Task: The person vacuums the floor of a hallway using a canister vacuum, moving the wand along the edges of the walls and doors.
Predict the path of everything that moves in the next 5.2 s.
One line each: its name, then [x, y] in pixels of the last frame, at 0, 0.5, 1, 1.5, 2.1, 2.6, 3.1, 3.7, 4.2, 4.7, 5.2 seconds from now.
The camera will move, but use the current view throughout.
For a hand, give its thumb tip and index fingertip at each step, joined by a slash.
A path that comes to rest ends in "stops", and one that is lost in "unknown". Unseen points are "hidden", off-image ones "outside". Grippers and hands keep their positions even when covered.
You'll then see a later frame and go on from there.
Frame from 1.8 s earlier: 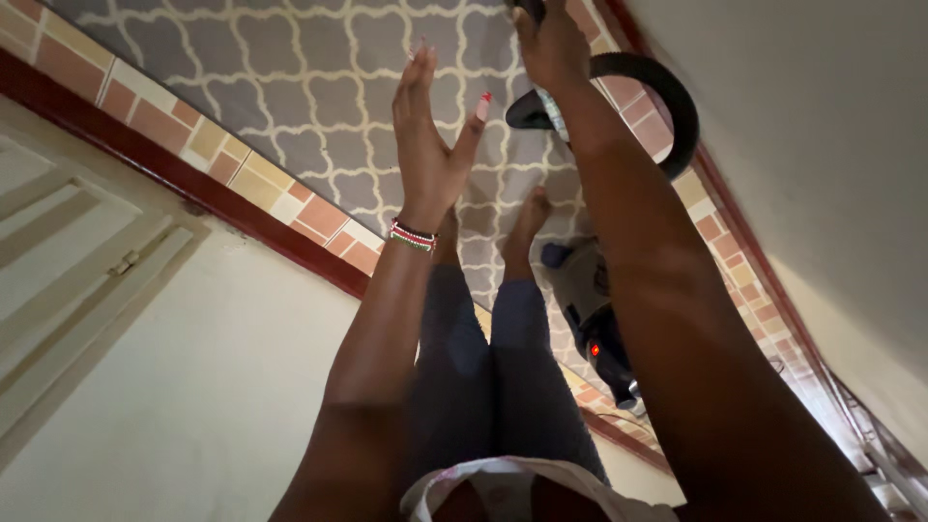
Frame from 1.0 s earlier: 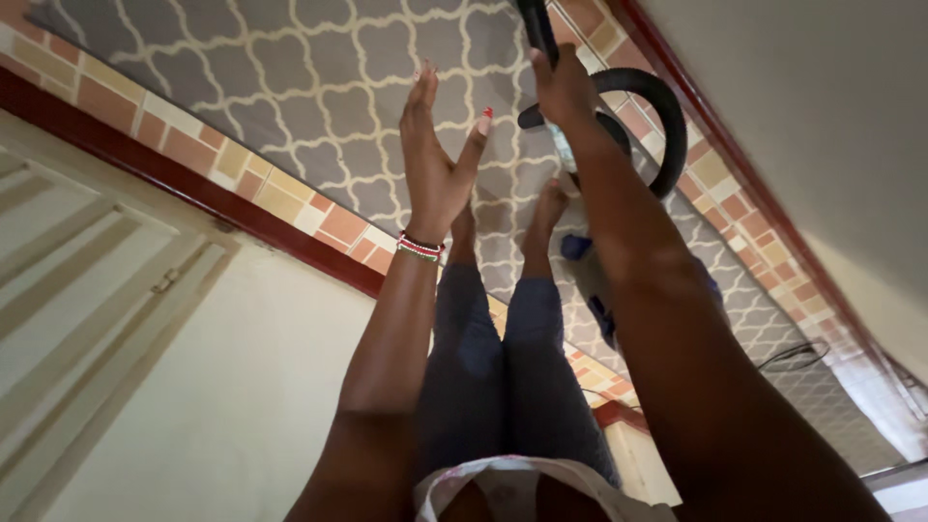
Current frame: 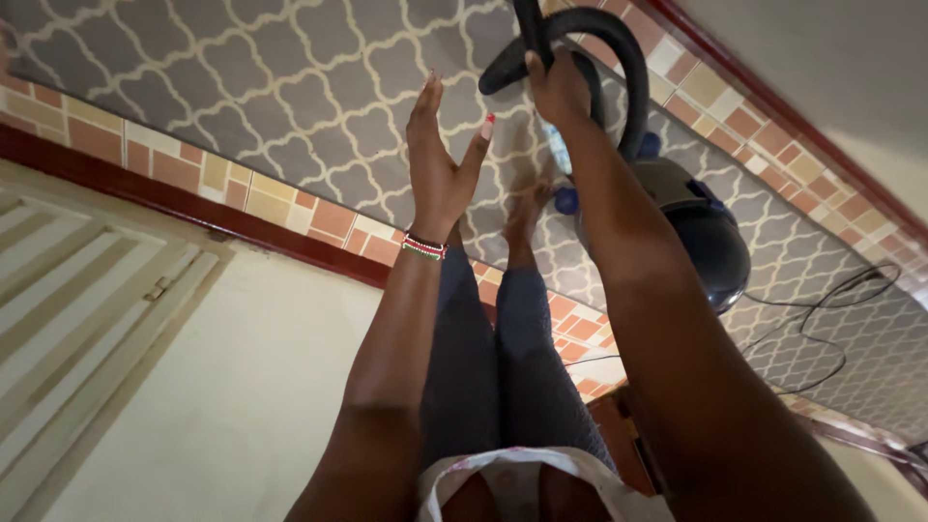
black vacuum wand with hose: [535, 38] [603, 86] [610, 73] [583, 64] [589, 68] [529, 8] [606, 65] [653, 105] [642, 91] [545, 56] outside
left hand: [485, 129]/[434, 79] [519, 117]/[466, 54] [561, 163]/[515, 109] [582, 149]/[545, 88] [513, 119]/[464, 67] [444, 74]/[380, 17] [537, 100]/[491, 38] [626, 162]/[597, 99] [601, 142]/[571, 76] [519, 112]/[464, 55] [367, 105]/[300, 68]
right hand: [530, 57]/[553, 54] [598, 119]/[616, 127] [608, 97]/[626, 92] [580, 97]/[601, 91] [587, 97]/[609, 99] [520, 23]/[543, 15] [605, 96]/[626, 102] [651, 130]/[670, 135] [640, 122]/[657, 126] [554, 101]/[577, 93] [500, 4]/outside

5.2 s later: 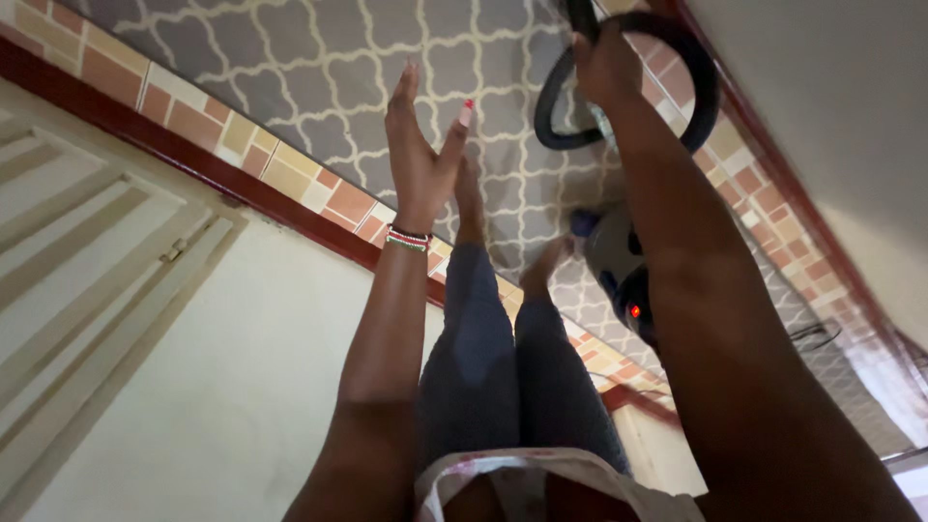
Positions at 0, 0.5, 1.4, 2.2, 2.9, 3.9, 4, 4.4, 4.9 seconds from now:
black vacuum wand with hose: [583, 20] outside outside outside outside outside outside outside outside
left hand: [465, 117]/[408, 68] [354, 80]/[269, 23] outside outside unknown
right hand: [575, 37]/[602, 32] outside outside outside outside outside outside outside outside

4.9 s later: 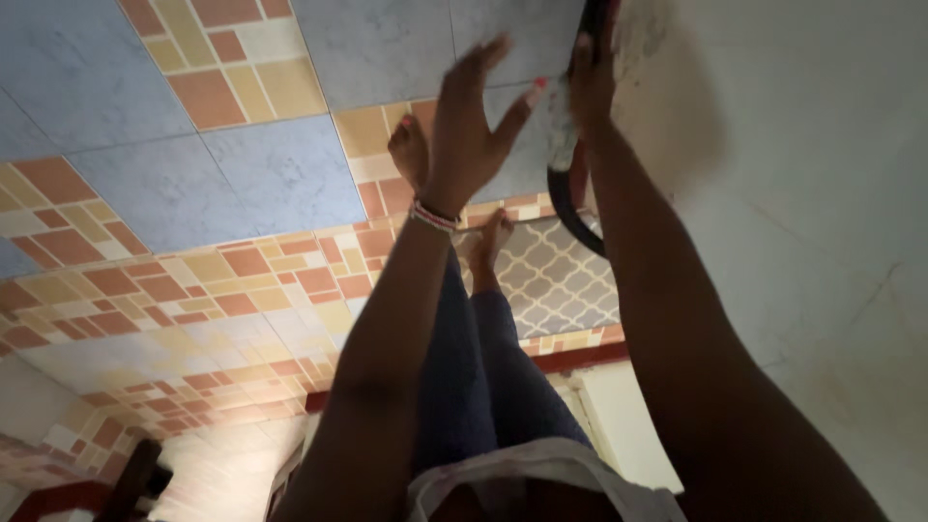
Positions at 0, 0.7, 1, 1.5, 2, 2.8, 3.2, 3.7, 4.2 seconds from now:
black vacuum wand with hose: [592, 23] [625, 6] outside [549, 7] [477, 166] [472, 160] [469, 145] stops
left hand: [532, 100]/[502, 43] outside outside [492, 118]/[460, 73] [427, 237]/[408, 230] [424, 239]/[409, 215] [415, 234]/[389, 210] stops
right hand: [583, 47]/[596, 31] outside outside [542, 45]/[556, 41] [475, 187]/[466, 177] [465, 179]/[467, 158] [463, 166]/[455, 161] stops

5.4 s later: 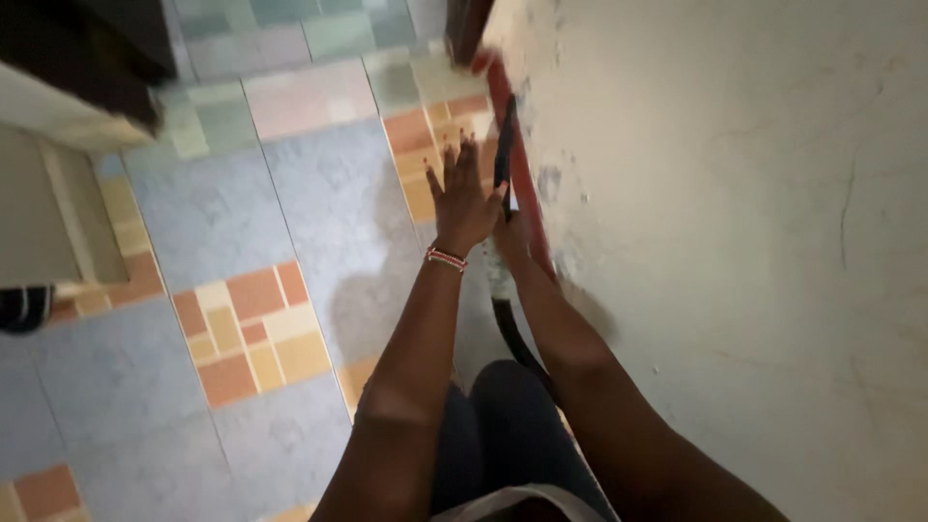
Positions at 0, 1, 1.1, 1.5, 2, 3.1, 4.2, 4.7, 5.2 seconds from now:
black vacuum wand with hose: [503, 162] [618, 41] [619, 37] [602, 56] [616, 140] [635, 165] [626, 216] [615, 165] [619, 178]
left hand: [503, 187]/[471, 141] [602, 26]/[547, 14] [602, 33]/[544, 17] [561, 48]/[507, 21] [597, 65]/[549, 29] [635, 131]/[588, 90] [616, 187]/[575, 152] [566, 127]/[528, 96] [570, 134]/[531, 105]
right hand: [492, 201]/[489, 222] [606, 92]/[625, 77] [606, 83]/[627, 62] [583, 88]/[585, 118] [584, 182]/[599, 200] [608, 214]/[622, 229] [619, 246]/[621, 269] [611, 191]/[610, 217] [617, 208]/[617, 233]

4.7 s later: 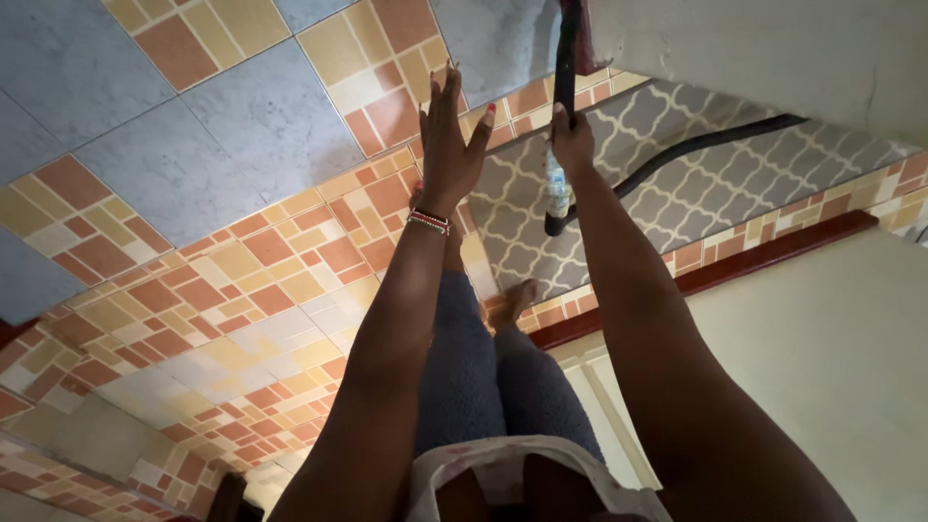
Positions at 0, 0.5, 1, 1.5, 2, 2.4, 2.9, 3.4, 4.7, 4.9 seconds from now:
black vacuum wand with hose: [566, 70] [569, 82] [595, 144] [637, 183] [715, 283] [877, 352] outside outside outside outside
left hand: [491, 115]/[452, 69] [494, 126]/[456, 83] [551, 176]/[507, 144] [608, 236]/[586, 190] [645, 343]/[662, 292] [832, 430]/[856, 375] outside outside outside outside
right hand: [557, 107]/[556, 128] [562, 123]/[562, 142] [592, 169]/[593, 189] [639, 219]/[626, 229] [711, 336]/[687, 331] [820, 396]/[789, 381] outside outside outside outside

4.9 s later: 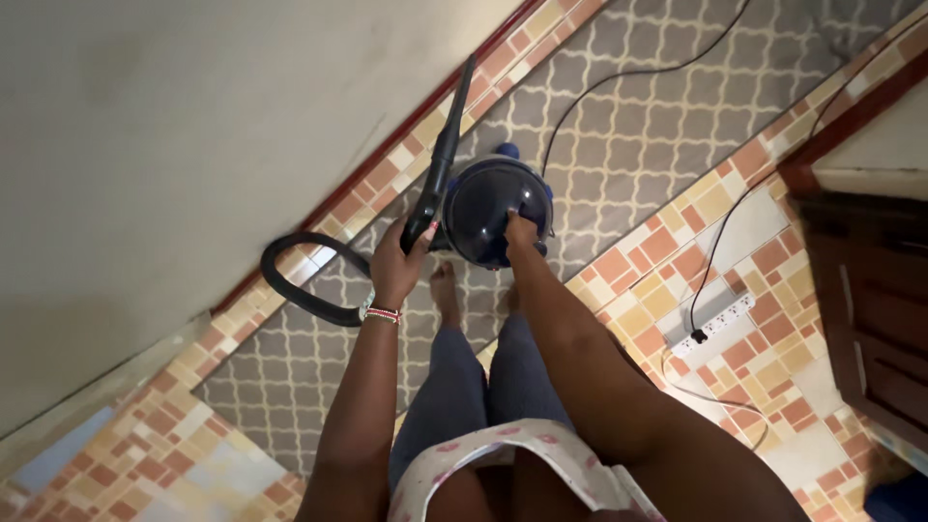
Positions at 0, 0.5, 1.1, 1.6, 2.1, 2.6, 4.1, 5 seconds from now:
black vacuum wand with hose: [432, 191] [450, 189] [617, 90] outside outside outside [311, 263] [318, 254]
blue and gray vacuum canister: [496, 212] [499, 215] [636, 159] [734, 55] [750, 37] stops
left hand: [431, 234]/[414, 217] [447, 224]/[429, 205] [610, 136]/[595, 115] [722, 3]/outside outside [723, 18]/outside [300, 343]/[291, 360] [301, 339]/[287, 354]
right hand: [507, 205]/[504, 214] [498, 199]/[503, 211] [656, 119]/[646, 140] [801, 16]/[785, 44] outside [671, 55]/[662, 49] [327, 261]/[352, 248] [332, 259]/[348, 245]

